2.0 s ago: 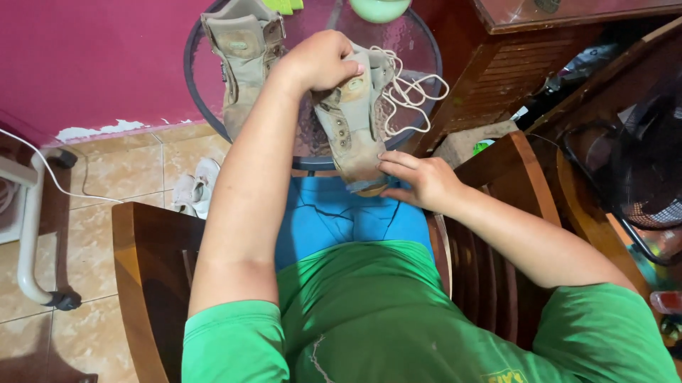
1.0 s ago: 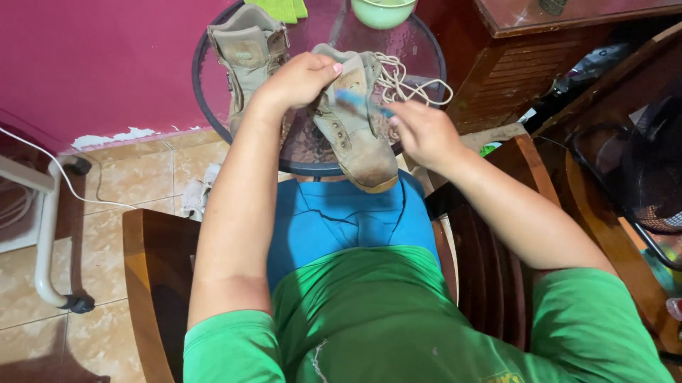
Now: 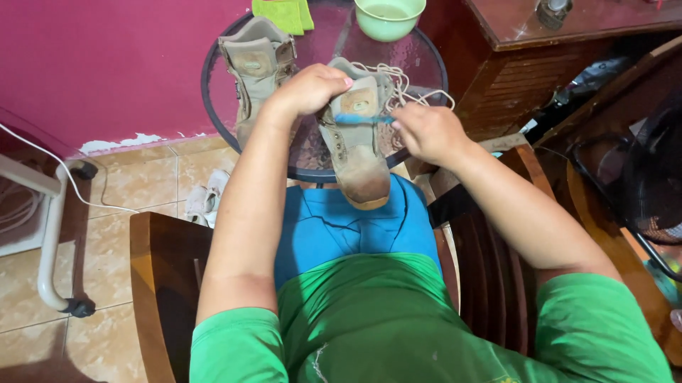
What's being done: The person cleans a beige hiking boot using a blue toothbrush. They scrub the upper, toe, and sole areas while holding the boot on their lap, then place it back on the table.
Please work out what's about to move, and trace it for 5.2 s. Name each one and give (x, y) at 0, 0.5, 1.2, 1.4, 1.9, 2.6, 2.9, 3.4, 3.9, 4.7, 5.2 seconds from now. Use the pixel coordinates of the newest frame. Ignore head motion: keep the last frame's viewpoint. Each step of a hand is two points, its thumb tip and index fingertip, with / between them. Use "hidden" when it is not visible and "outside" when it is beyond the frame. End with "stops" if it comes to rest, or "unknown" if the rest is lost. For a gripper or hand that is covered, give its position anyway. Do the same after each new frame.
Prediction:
blue toothbrush: (373, 119) (403, 68) (397, 105) (389, 114) (398, 98) (383, 109) (389, 104) (384, 96) (378, 92) (400, 86) (388, 113)
left hand: (352, 81)/(339, 100) (350, 81)/(344, 96) (348, 83)/(338, 97) (347, 80)/(348, 91) (349, 78)/(347, 91) (347, 76)/(332, 91) (349, 77)/(335, 94) (346, 76)/(341, 93) (343, 76)/(345, 90) (344, 83)/(353, 84) (341, 80)/(347, 85)
right hand: (397, 123)/(391, 113) (420, 86)/(418, 76) (410, 120)/(408, 111) (401, 126)/(399, 116) (412, 116)/(409, 107) (400, 120)/(395, 109) (405, 110)/(399, 100) (405, 103)/(398, 94) (397, 99)/(397, 89) (413, 108)/(404, 101) (402, 124)/(398, 115)

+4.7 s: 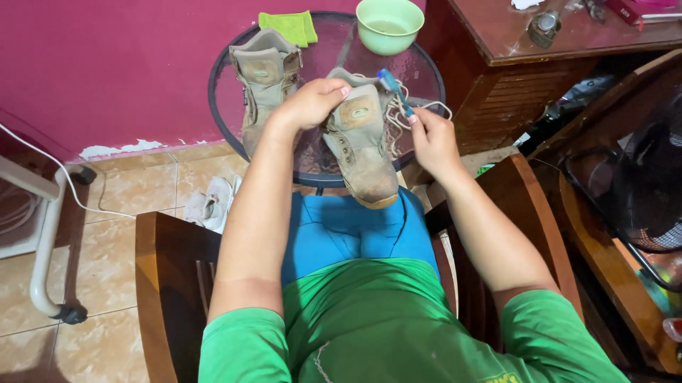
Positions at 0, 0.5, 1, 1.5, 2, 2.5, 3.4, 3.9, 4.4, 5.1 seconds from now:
blue toothbrush: (401, 98) (389, 124) (386, 123) (388, 124) (398, 109) (402, 104) (374, 126) (386, 94) (411, 88) (416, 113)
left hand: (348, 93)/(356, 95) (344, 91)/(350, 96) (347, 87)/(348, 96) (350, 88)/(353, 94) (347, 87)/(354, 93) (347, 94)/(353, 100) (346, 95)/(352, 103) (340, 118)/(355, 110) (348, 117)/(353, 98) (356, 106)/(358, 89)
right hand: (413, 118)/(405, 112) (402, 134)/(398, 125) (400, 137)/(397, 129) (402, 136)/(399, 128) (410, 124)/(407, 115) (415, 120)/(410, 111) (396, 132)/(399, 125) (412, 103)/(411, 100) (427, 104)/(421, 94) (432, 120)/(427, 112)

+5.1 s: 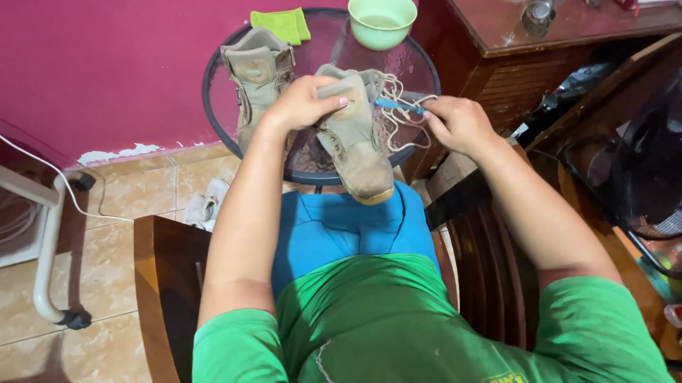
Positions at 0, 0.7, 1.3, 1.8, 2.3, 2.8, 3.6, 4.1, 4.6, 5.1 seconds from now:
blue toothbrush: (410, 107) (390, 125) (384, 105) (371, 127) (409, 110) (404, 120) (386, 188) (369, 184) (391, 162) (379, 196)
left hand: (350, 103)/(351, 86) (356, 101)/(359, 93) (353, 93)/(353, 82) (356, 94)/(359, 81) (351, 98)/(351, 83) (353, 97)/(357, 92) (353, 97)/(356, 92) (357, 106)/(359, 91) (341, 104)/(344, 65) (355, 207)/(341, 171)
right hand: (426, 115)/(421, 106) (410, 122)/(405, 120) (406, 108)/(401, 96) (390, 127)/(385, 119) (428, 114)/(420, 107) (423, 122)/(428, 126) (404, 188)/(402, 187) (393, 186)/(398, 179) (413, 167)/(410, 164) (402, 195)/(396, 194)

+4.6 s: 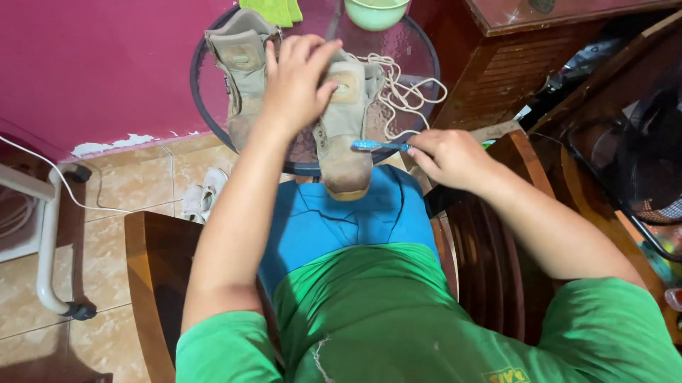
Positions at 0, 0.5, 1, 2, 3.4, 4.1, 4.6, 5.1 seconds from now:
beige hiking boot: (345, 126) (340, 120) (337, 118) (347, 128) (339, 126) (355, 110) (358, 101) (324, 87)
blue toothbrush: (390, 146) (378, 182) (385, 146) (383, 154) (396, 127) (445, 88) (456, 113) (436, 100)
left hand: (336, 85)/(338, 44) (353, 194)/(338, 157) (361, 183)/(330, 155) (315, 184)/(316, 161) (311, 182)/(313, 165) (295, 177)/(304, 144) (377, 134)/(376, 117) (307, 113)/(330, 95)
right hand: (413, 151)/(409, 148) (401, 181)/(395, 179) (404, 153)/(398, 148) (401, 157)/(394, 150) (409, 141)/(407, 146) (447, 110)/(432, 78) (404, 146)/(430, 124) (447, 114)/(436, 106)

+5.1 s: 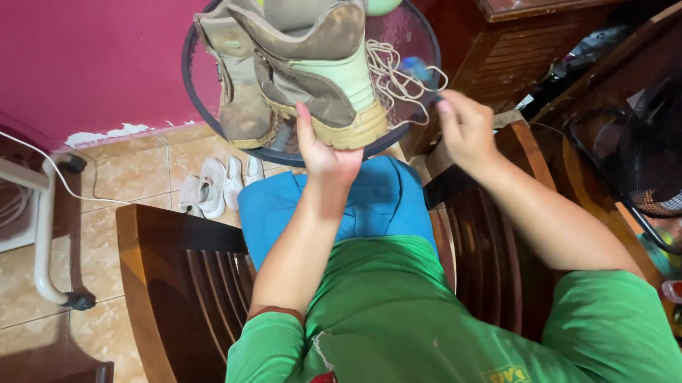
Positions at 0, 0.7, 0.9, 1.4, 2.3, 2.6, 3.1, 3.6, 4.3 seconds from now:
beige hiking boot: (314, 74) (318, 92) (310, 110) (306, 129) (304, 146) (304, 149) (289, 141) (297, 123) (326, 83)
blue toothbrush: (429, 87) (412, 128) (390, 120) (386, 124) (373, 162) (401, 109) (364, 154) (361, 162) (403, 108)
left hand: (298, 101)/(321, 83) (300, 118)/(337, 99) (301, 127)/(336, 112) (314, 140)/(343, 144) (311, 169)/(345, 167) (301, 171)/(340, 165) (288, 157)/(331, 141) (286, 140)/(328, 124) (328, 120)/(338, 104)
right hand: (440, 102)/(429, 94) (419, 141)/(413, 129) (404, 131)/(397, 122) (398, 136)/(390, 125) (388, 162)/(381, 150) (411, 119)/(407, 109) (380, 162)/(371, 153) (380, 170)/(371, 167) (416, 123)/(410, 111)

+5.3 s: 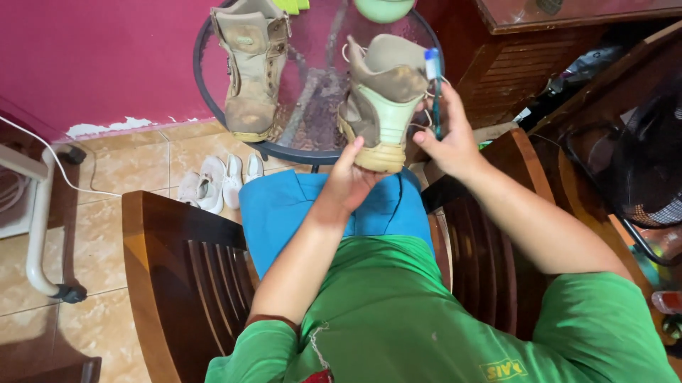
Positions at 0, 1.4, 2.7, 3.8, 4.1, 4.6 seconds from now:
beige hiking boot: (382, 104) (320, 108) (320, 122) (331, 121) (335, 119) (343, 116)
blue toothbrush: (435, 94) (368, 139) (372, 150) (409, 109) (422, 83) (441, 70)
left hand: (359, 136)/(378, 132) (340, 155)/(293, 128) (328, 167)/(302, 151) (339, 170)/(309, 152) (342, 173)/(309, 150) (339, 174)/(308, 147)
right hand: (410, 132)/(432, 73) (377, 153)/(369, 139) (385, 161)/(377, 150) (422, 122)/(416, 110) (439, 103)/(433, 89) (454, 88)/(449, 74)

